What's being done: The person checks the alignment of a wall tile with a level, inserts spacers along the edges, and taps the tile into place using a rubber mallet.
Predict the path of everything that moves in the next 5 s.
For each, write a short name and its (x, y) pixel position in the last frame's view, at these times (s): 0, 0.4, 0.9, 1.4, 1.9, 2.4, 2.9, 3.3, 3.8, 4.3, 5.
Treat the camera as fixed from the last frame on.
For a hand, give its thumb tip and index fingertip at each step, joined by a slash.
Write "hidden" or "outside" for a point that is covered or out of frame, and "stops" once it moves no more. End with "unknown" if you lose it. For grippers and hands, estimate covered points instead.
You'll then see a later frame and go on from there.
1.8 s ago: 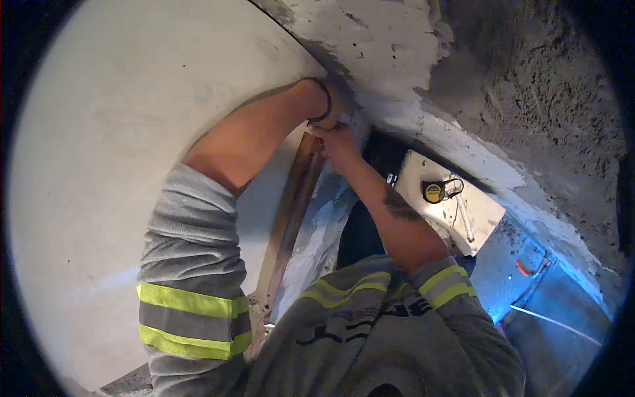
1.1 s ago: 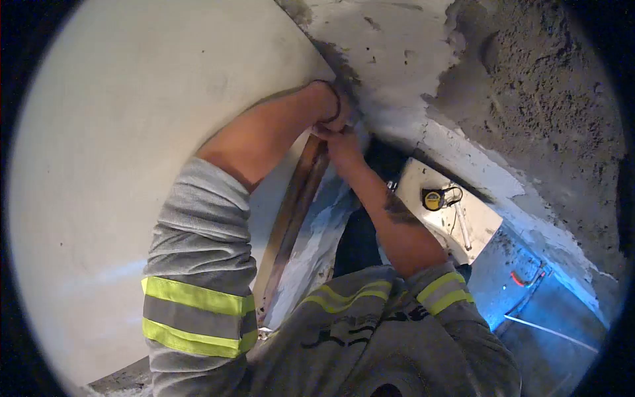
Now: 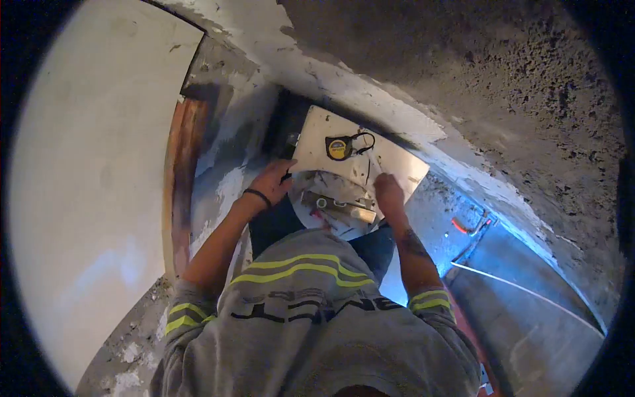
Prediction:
brass-coloured spirit level: (339, 207) (331, 212) (309, 232) hidden hidden hidden hidden hidden hidden hidden hidden
left hand: (289, 180)/(294, 159) (290, 195)/(291, 176) (274, 231)/(274, 215) (270, 189)/(273, 177) (266, 176)/(272, 165) (269, 172)/(275, 164) (261, 166)/(268, 158) (262, 164)/(269, 157) (253, 178)/(260, 168) unknown
right hand: (381, 180)/(381, 177) (357, 214)/(354, 200) (365, 222)/(364, 197) unknown

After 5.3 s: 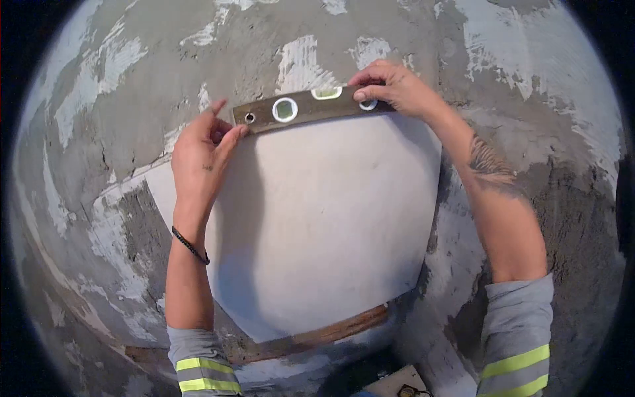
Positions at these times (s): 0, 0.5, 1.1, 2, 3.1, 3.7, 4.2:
brass-coloured spirit level: (317, 105) (324, 102) (329, 103) (328, 103) (336, 103) stops
left hand: (238, 126)/(224, 106) (240, 128)/(231, 106) (242, 127)/(231, 106) (239, 132)/(228, 104) (243, 134)/(237, 100) stops
right hand: (356, 94)/(352, 84) (359, 97)/(355, 84) (360, 96)/(358, 83) (360, 96)/(355, 83) (388, 86)/(398, 85) stops

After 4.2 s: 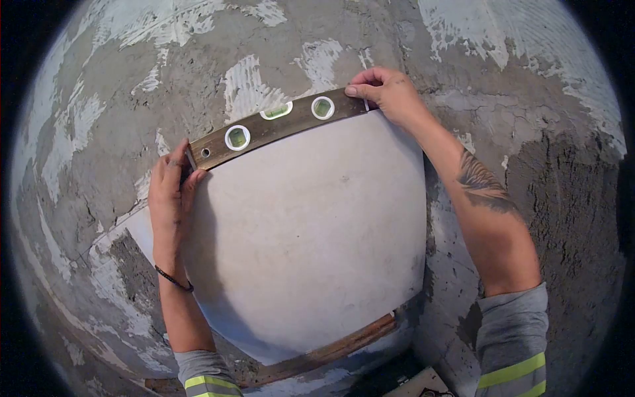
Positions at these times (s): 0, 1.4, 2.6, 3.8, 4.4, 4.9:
brass-coloured spirit level: (280, 122) hidden outside (464, 385) hidden hidden
small white tile spacer: (393, 313) (393, 313) (393, 313) hidden hidden (391, 341)
left hand: (198, 169)/(187, 138) (230, 206)/(215, 162) outside (405, 309)/(406, 302) (403, 277)/(409, 270) (334, 356)/(330, 348)
right hand: (348, 87)/(354, 85) (473, 226)/(469, 213) outside (398, 311)/(404, 309) (395, 308)/(395, 306) (390, 340)/(390, 339)

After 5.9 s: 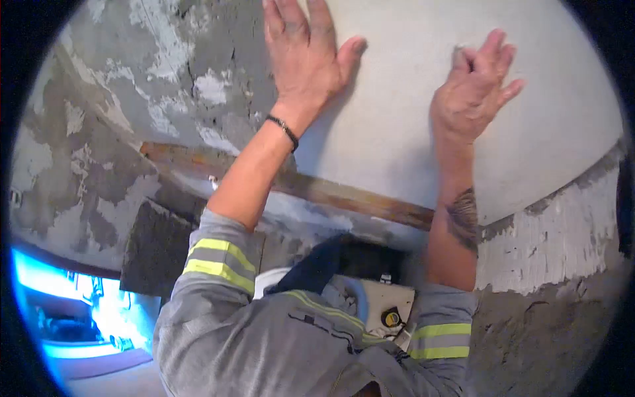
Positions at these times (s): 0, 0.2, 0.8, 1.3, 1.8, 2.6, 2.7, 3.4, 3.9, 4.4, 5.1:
brass-coloured spirit level: hidden hidden hidden hidden hidden hidden hidden (394, 345) (506, 312) hidden hidden
left hand: (359, 39)/outside (362, 34)/outside (366, 38)/outside (349, 43)/outside (364, 37)/outside (366, 41)/outside (352, 39)/outside (436, 211)/(463, 201) (393, 214)/(408, 198) (395, 213)/(410, 195) unknown
right hand: (456, 48)/(482, 31) (458, 48)/(494, 34) (320, 185)/(318, 181) (309, 186)/(312, 179) (309, 176)/(312, 174) (328, 205)/(332, 193) (362, 242)/(366, 233) (380, 356)/(384, 355) (483, 318)/(505, 319) unknown

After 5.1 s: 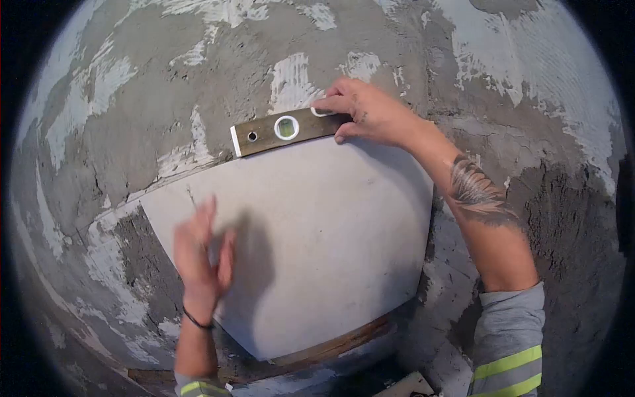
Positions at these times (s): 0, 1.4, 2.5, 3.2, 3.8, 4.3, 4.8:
brass-coloured spirit level: (310, 123) (315, 122) (357, 110) (418, 272) (437, 381) outside outside
left hand: (226, 232)/(212, 201) (240, 153)/(235, 125) (235, 153)/(225, 138) (274, 364)/(268, 370) (271, 362)/(266, 361) (269, 357)/(261, 355) (253, 353)/(251, 354)
right hand: (342, 134)/(318, 103) (394, 131)/(395, 94) (390, 119)/(379, 93) (414, 170)/(425, 142) outside/(474, 396) outside outside

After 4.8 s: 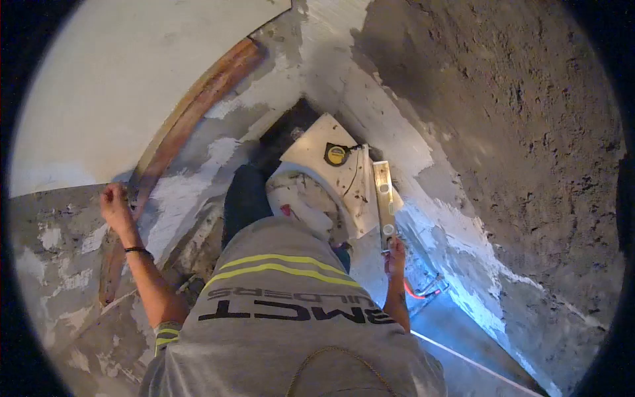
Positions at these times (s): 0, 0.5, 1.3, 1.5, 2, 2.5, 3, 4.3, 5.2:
brass-coloured spirit level: (385, 206) (376, 203) (375, 182) (375, 182) (375, 182) (375, 182) (375, 182) (384, 189) (179, 22)
left hand: (116, 181)/(117, 183) (107, 173)/(105, 172) (316, 147)/(314, 143) (317, 144)/(316, 142) (250, 128)/(251, 112) (82, 97)/(69, 81) unknown
right hand: (390, 237)/(389, 235) (375, 233)/(374, 231) (354, 215)/(357, 214) (306, 224)/(311, 221) (314, 222)/(316, 219) (290, 179)/(292, 174) (246, 160)/(253, 153) (376, 199)/(390, 195) (237, 95)/(256, 22)

